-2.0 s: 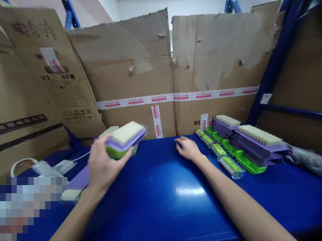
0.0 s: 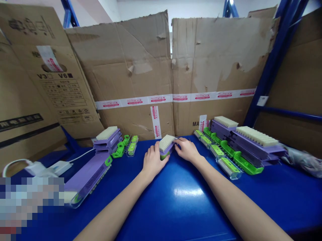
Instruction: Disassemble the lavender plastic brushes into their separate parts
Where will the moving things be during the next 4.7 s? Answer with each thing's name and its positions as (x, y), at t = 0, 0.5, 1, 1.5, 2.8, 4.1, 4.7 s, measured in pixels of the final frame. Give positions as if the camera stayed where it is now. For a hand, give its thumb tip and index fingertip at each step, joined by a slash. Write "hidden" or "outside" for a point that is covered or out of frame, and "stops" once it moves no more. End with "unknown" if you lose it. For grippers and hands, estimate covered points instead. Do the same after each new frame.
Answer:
lavender brush body with cream bristles: (167, 145) (165, 145) (161, 144) (161, 143) (159, 142) (170, 140) (170, 139)
curved green plastic cover: (164, 156) (161, 156) (159, 154) (159, 154) (156, 152) hidden hidden
left hand: (167, 155)/(158, 143) (165, 155)/(155, 140) (165, 154)/(153, 140) (162, 153)/(151, 140) (162, 150)/(149, 139) (164, 153)/(158, 137) (165, 149)/(156, 137)
right hand: (176, 145)/(172, 142) (176, 145)/(173, 142) (177, 144)/(174, 141) (177, 145)/(174, 142) (181, 142)/(180, 140) (184, 135)/(177, 138) (183, 134)/(178, 136)

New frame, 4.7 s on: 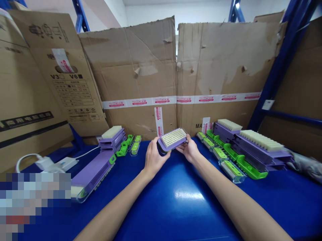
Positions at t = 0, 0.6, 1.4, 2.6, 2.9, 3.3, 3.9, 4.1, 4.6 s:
lavender brush body with cream bristles: (173, 140) (178, 144) (175, 141) hidden (169, 140) stops
curved green plastic cover: hidden (157, 142) hidden (160, 152) stops
flat green plate with holes: hidden hidden hidden (173, 133) (178, 135) (181, 140) (181, 143) (182, 142) (176, 143)
left hand: (168, 150)/(159, 137) (162, 146)/(154, 134) (167, 152)/(165, 150) (157, 141)/(157, 142) (160, 142)/(159, 147) (159, 142)/(159, 142) (159, 142)/(157, 148) (159, 142)/(157, 150) (160, 143)/(159, 147)

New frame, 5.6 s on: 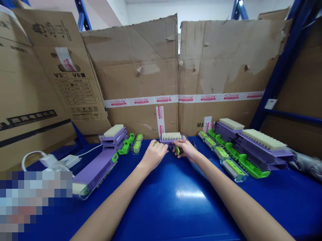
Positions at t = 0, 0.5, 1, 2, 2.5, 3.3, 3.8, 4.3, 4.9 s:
lavender brush body with cream bristles: (171, 139) (171, 139) (171, 139) (171, 139) (174, 141) (175, 140) (173, 138) (157, 136) (160, 138)
curved green plastic cover: (156, 143) (158, 143) (162, 150) stops
clear plastic container: hidden hidden hidden (185, 138) hidden hidden hidden (189, 140) (181, 145)
metal coil spring: (169, 149) hidden hidden (154, 161) stops
left hand: (167, 150)/(167, 147) (167, 145)/(169, 149) (159, 142)/(157, 142) (154, 145)/(151, 142) (169, 145)/(163, 136) (173, 148)/(171, 135) (166, 141)/(172, 131) (151, 139)/(153, 129) (159, 144)/(156, 130)
right hand: (174, 142)/(172, 144) (175, 137)/(172, 136) (176, 148)/(175, 144) (186, 141)/(185, 134) (185, 147)/(183, 136) (187, 146)/(183, 136) (184, 144)/(179, 128) (185, 140)/(192, 126) (189, 140)/(191, 137)

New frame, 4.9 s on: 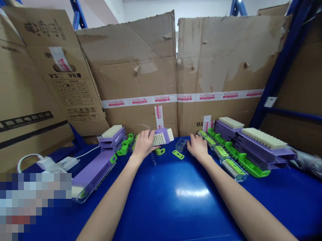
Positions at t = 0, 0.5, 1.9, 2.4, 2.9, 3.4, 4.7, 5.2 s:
lavender brush body with cream bristles: (158, 138) (157, 137) (160, 141) (161, 142) (162, 142) (163, 143) (162, 142) (161, 141)
cream roller with green end: (171, 135) (167, 134) (170, 142) (171, 143) (172, 144) (173, 144) (171, 144) (170, 141)
small clear-handled screwdriver: hidden hidden (188, 137) (187, 138) (188, 139) (186, 139) (186, 138) (178, 139)
left hand: (158, 144)/(154, 130) (154, 143)/(152, 131) (154, 142)/(161, 135) (153, 144)/(161, 136) (154, 146)/(163, 137) (155, 146)/(164, 137) (155, 146)/(163, 137) (155, 146)/(161, 135)
right hand: (189, 140)/(190, 136) (193, 147)/(193, 142) (192, 138)/(191, 138) (188, 138)/(190, 140) (187, 138)/(191, 141) (186, 135)/(189, 140) (183, 136)/(186, 141) (179, 141)/(180, 136)

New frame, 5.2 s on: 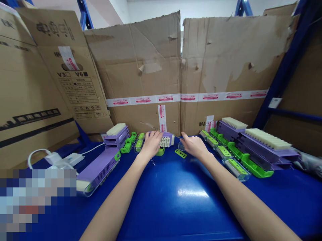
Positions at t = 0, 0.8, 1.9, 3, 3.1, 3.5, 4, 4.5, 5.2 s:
cream roller with green end: (173, 140) hidden hidden (183, 134) (184, 136) (188, 135) (186, 140) stops
small clear-handled screwdriver: (181, 139) (185, 139) (184, 137) (186, 153) stops
left hand: (158, 144)/(164, 134) (163, 143)/(171, 134) (164, 141)/(168, 133) (161, 142)/(162, 128) (161, 142)/(161, 128) (160, 142)/(160, 129) stops
right hand: (182, 140)/(182, 135) (181, 139)/(182, 126) (181, 141)/(178, 130) (183, 133)/(184, 125) (184, 133)/(185, 126) (189, 136)/(188, 127) (188, 141)/(182, 132) (188, 143)/(181, 134) (183, 141)/(184, 140)

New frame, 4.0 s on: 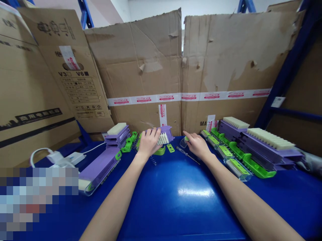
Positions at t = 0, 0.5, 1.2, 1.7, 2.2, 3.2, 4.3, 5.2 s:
cream roller with green end: (187, 139) (184, 140) (185, 141) (188, 143) (186, 143) (182, 144) stops
right hand: (189, 140)/(183, 132) (189, 142)/(181, 133) (184, 140)/(185, 139) (186, 137)/(186, 137) (184, 137)/(184, 135) (185, 143)/(184, 143) (171, 156)/(166, 149) (172, 156)/(167, 149)

